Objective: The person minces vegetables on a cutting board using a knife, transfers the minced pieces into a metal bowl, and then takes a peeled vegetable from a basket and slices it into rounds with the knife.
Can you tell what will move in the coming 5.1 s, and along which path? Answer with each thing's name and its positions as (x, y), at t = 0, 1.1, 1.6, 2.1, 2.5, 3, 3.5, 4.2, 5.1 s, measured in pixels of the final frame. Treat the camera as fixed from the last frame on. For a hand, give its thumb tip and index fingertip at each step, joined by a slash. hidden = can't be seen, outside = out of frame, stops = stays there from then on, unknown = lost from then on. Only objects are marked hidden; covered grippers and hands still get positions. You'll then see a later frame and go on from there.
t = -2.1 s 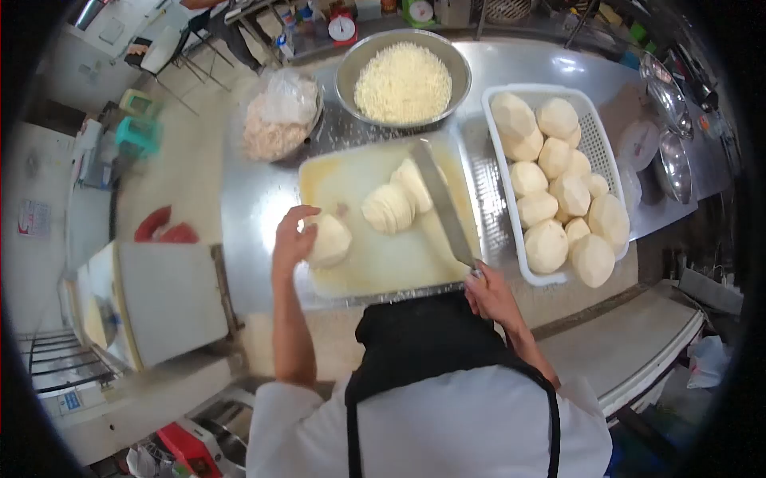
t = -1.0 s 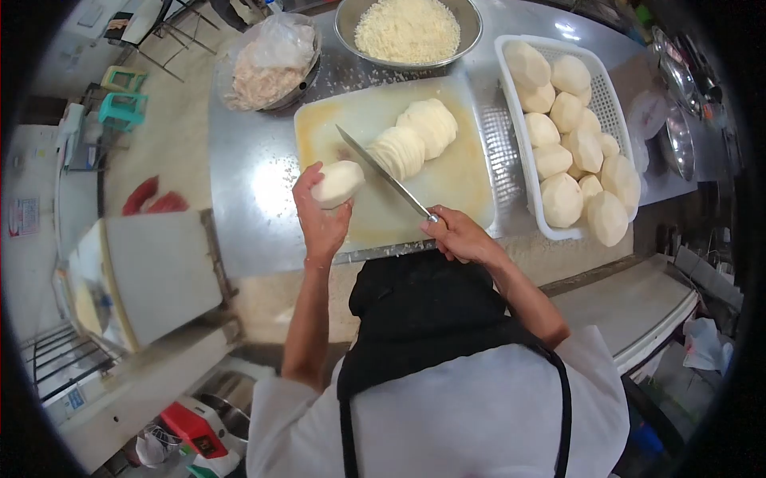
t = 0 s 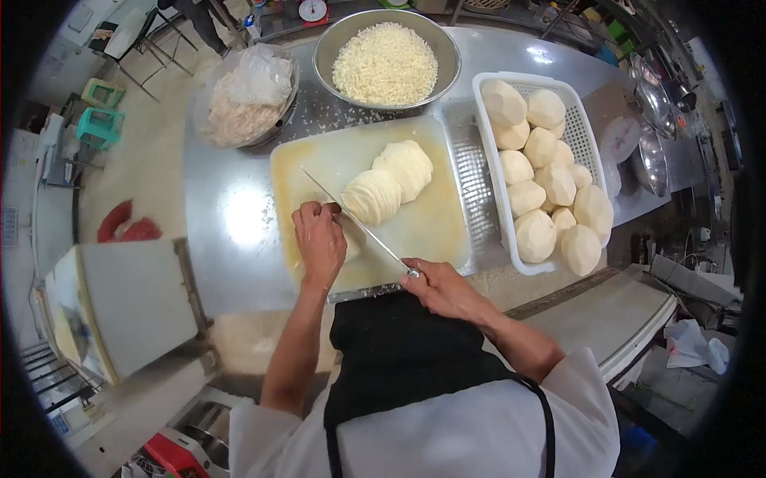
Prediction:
large steel kitchen knife: (363, 227) (350, 215) (349, 217) (343, 216) (339, 214) (339, 217) (340, 219) (354, 227) (356, 234)
left hand: (331, 223)/(332, 210) (333, 226)/(335, 212) (332, 223)/(334, 210) (327, 230)/(326, 220) (331, 236)/(325, 224) (330, 233)/(324, 221) (331, 238)/(325, 226) (332, 236)/(324, 226) (331, 229)/(334, 215)
right hand: (403, 277)/(405, 266) (379, 253)/(387, 257) (378, 256)/(387, 264) (367, 259)/(374, 246) (362, 263)/(371, 247) (358, 267)/(366, 230) (362, 260)/(362, 229) (374, 261)/(371, 237) (394, 288)/(399, 275)

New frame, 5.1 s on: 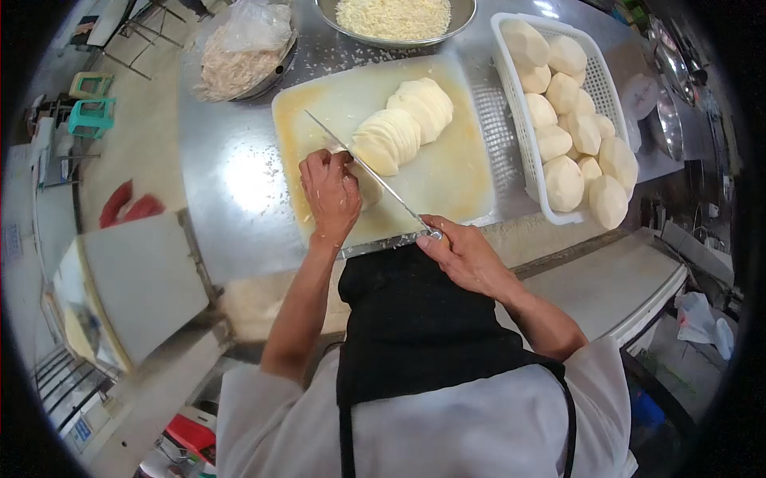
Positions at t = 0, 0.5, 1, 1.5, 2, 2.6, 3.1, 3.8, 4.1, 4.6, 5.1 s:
large steel kitchen knife: (375, 177) (364, 161) (358, 158) (359, 163) (365, 168) (376, 175) (356, 170) (378, 183) (360, 175) (371, 178) (356, 175)
left hand: (345, 174)/(347, 158) (348, 176)/(349, 159) (348, 176)/(347, 162) (346, 177)/(347, 161) (345, 177)/(345, 164) (346, 179)/(344, 166) (337, 180)/(339, 168) (342, 179)/(342, 165) (343, 181)/(344, 170) (344, 179)/(344, 168) (346, 192)/(309, 173)
right hand: (422, 237)/(424, 222) (392, 202)/(397, 201) (385, 194)/(397, 205) (393, 205)/(398, 205) (410, 213)/(415, 217) (421, 223)/(426, 231) (389, 209)/(394, 212) (428, 235)/(427, 230) (396, 218)/(399, 218) (412, 228)/(415, 230) (390, 226)/(395, 211)

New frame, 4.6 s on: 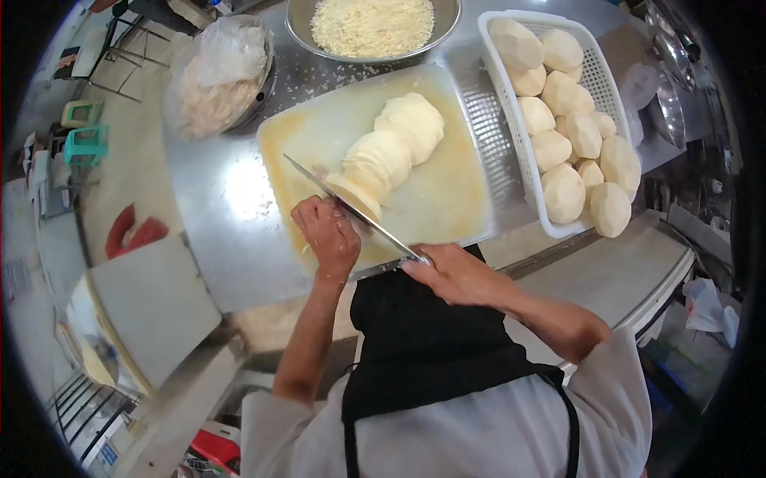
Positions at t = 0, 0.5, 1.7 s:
large steel kitchen knife: (361, 215) (348, 209) (429, 137)
peeled pale round vegetable: (340, 221) (335, 223) (265, 173)
left hand: (336, 213)/(334, 202) (339, 226)/(301, 208) (375, 179)/(348, 156)
right hand: (406, 266)/(411, 262) (385, 259)/(391, 239) (445, 240)/(442, 225)

